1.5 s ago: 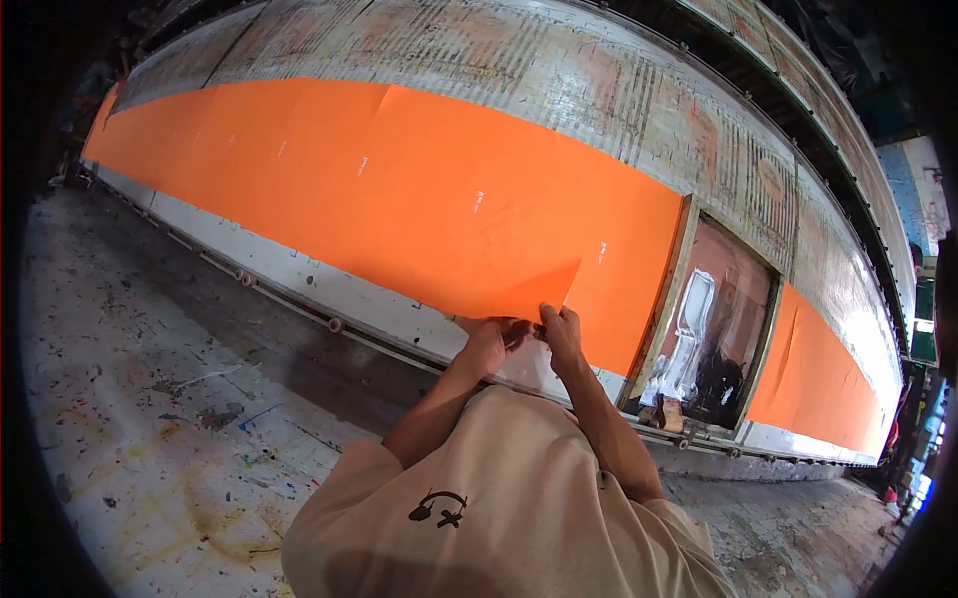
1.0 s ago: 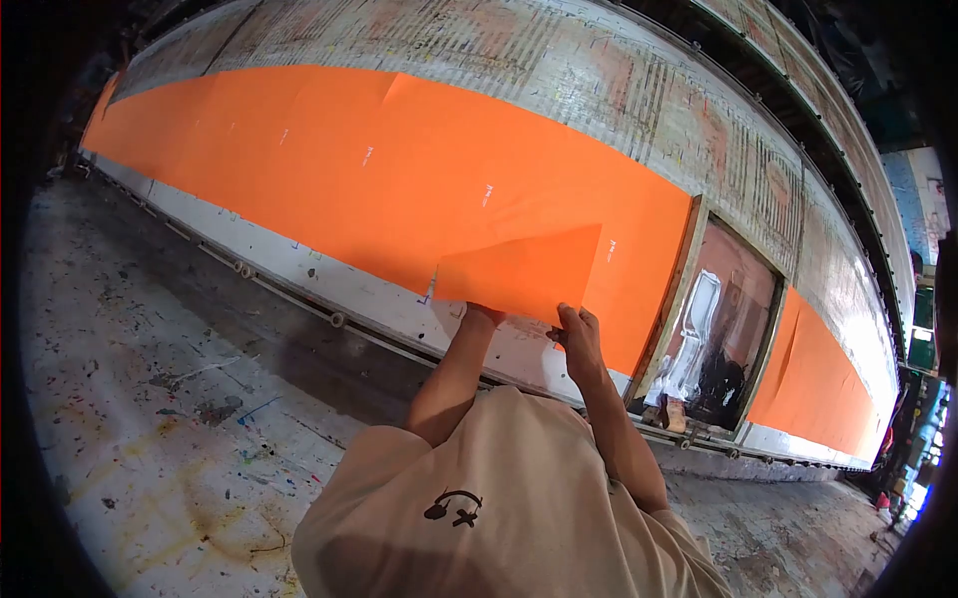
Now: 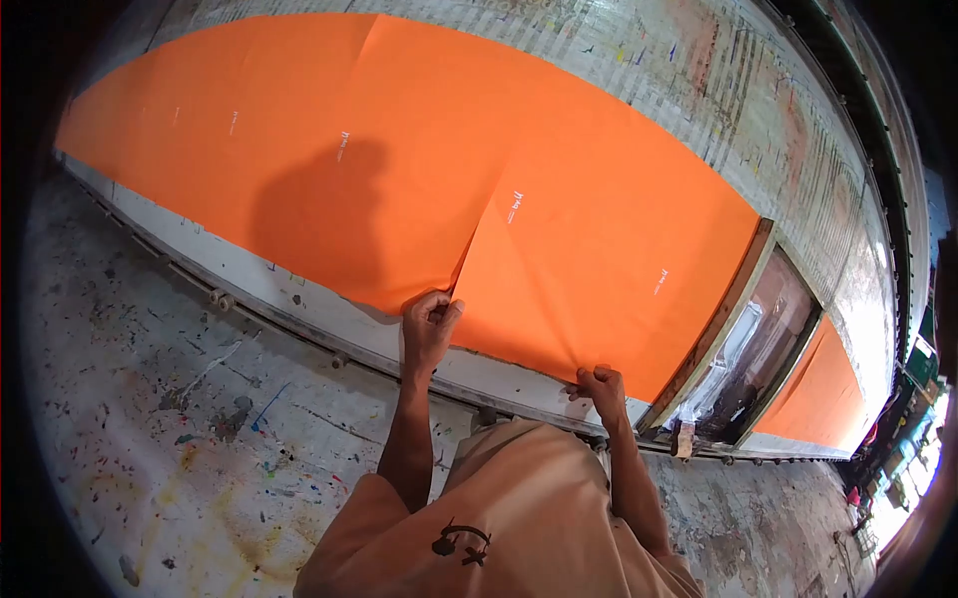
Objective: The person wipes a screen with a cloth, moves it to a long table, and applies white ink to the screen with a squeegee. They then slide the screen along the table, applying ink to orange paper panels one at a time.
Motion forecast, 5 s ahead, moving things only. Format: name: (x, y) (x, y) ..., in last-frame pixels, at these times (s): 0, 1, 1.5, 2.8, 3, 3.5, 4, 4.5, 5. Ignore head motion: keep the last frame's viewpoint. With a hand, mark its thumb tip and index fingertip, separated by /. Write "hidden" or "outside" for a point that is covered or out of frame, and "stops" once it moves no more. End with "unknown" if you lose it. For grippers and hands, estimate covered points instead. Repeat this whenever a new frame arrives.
orange paper panel: (578, 239) (579, 238) (590, 243) (598, 251) stops
left hand: (461, 301)/(450, 317) (467, 302)/(449, 303) (600, 281)/(578, 235) (586, 373)/(573, 355) (606, 397)/(591, 393) (592, 400)/(575, 405) stops
right hand: (581, 367)/(584, 385) (581, 374)/(583, 392) (587, 382)/(584, 394) (625, 455)/(621, 444) (679, 479)/(678, 470) (750, 453)/(750, 460) stops

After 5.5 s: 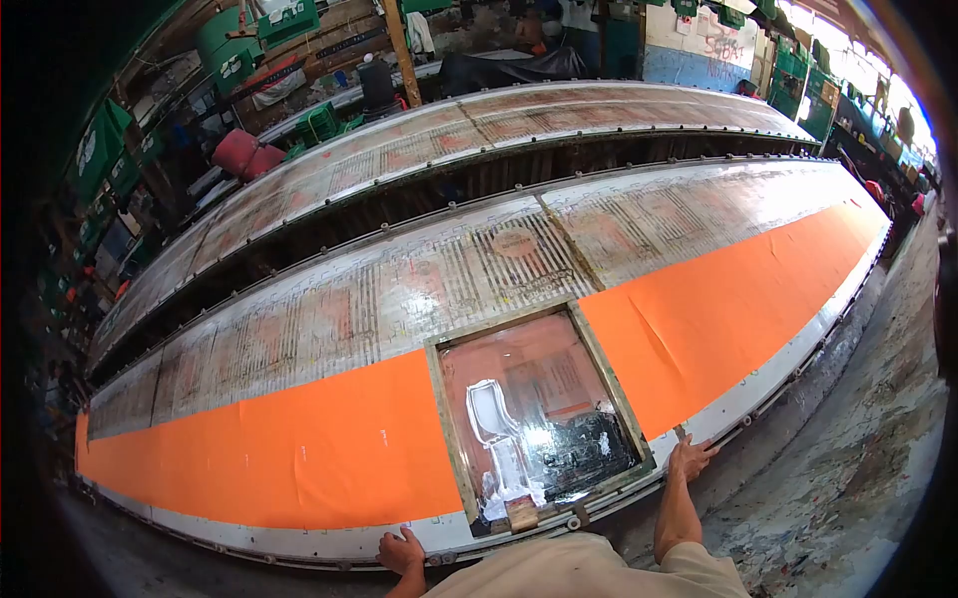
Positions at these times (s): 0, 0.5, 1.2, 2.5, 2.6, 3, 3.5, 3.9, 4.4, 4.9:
small wooden squeegee: (521, 513) (521, 513) (521, 513) (517, 508) (513, 505) (521, 499) (520, 518) (524, 517) (545, 512) (543, 521)
right hand: (692, 437)/(713, 442) (692, 436)/(713, 440) (689, 435)/(712, 442) (519, 524)/(507, 506) (516, 513)/(507, 498) (529, 507)/(518, 495) (529, 526)/(515, 508) (532, 525)/(519, 510) (539, 511)/(543, 509) (536, 517)/(542, 520)

